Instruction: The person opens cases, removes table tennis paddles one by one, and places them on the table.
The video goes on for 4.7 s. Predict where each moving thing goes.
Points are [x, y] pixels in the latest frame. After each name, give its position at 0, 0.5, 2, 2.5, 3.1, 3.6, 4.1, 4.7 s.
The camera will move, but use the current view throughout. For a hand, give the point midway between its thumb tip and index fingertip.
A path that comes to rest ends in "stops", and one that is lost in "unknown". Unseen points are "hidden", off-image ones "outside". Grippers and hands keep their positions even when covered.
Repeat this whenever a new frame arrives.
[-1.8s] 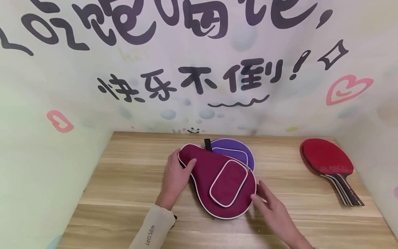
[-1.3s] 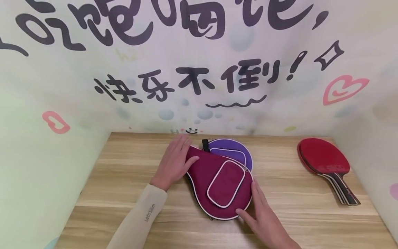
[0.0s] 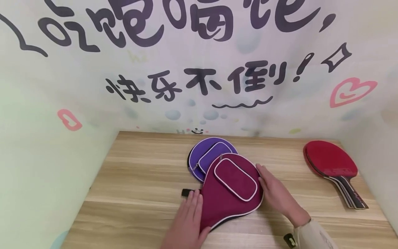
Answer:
maroon paddle case: [226, 192] [233, 195] stops
purple paddle case: [209, 156] [206, 159] [201, 158] stops
left hand: [205, 210] [234, 230] [239, 215] [244, 221] [240, 218] [240, 220] [237, 229] [237, 229]
right hand: [256, 171] [248, 162] [213, 158] [215, 158] [210, 158] [212, 159] [215, 160] [228, 154]

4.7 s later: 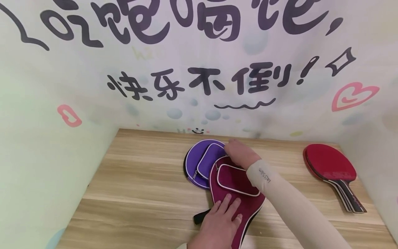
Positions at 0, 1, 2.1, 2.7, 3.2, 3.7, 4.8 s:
left hand: [238, 231] [238, 233] [237, 222] unknown
right hand: [229, 155] [246, 158] [266, 196] [246, 232] outside outside [268, 168]

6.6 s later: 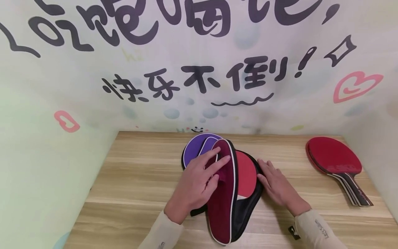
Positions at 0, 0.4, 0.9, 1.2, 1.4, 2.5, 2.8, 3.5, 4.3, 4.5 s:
maroon paddle case: [230, 191] [222, 192] [211, 192] stops
red paddle with purple handle: [245, 178] [245, 178] [245, 178] [245, 178] [245, 178] [234, 181] [238, 183] [248, 183] [261, 168] [286, 152]
left hand: [222, 166] [195, 165] [164, 166] [156, 171] [158, 173] [202, 181] [201, 183] unknown

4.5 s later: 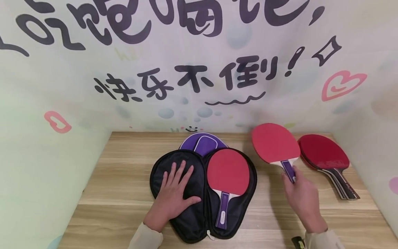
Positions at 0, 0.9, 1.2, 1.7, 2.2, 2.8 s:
red paddle with purple handle: [278, 149] [283, 155] stops
red paddle with purple handle: [228, 180] [228, 180] [228, 180] [228, 180] [233, 181] [238, 175]
right hand: [285, 172] [289, 176] [289, 174] [245, 183] [223, 213] [242, 202]

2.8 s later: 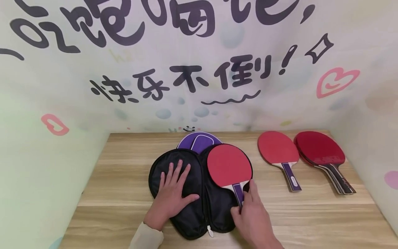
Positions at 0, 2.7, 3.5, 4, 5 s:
maroon paddle case: [202, 190] [202, 190] [200, 188] [200, 187] [225, 185]
red paddle with purple handle: [231, 172] hidden [316, 199] stops

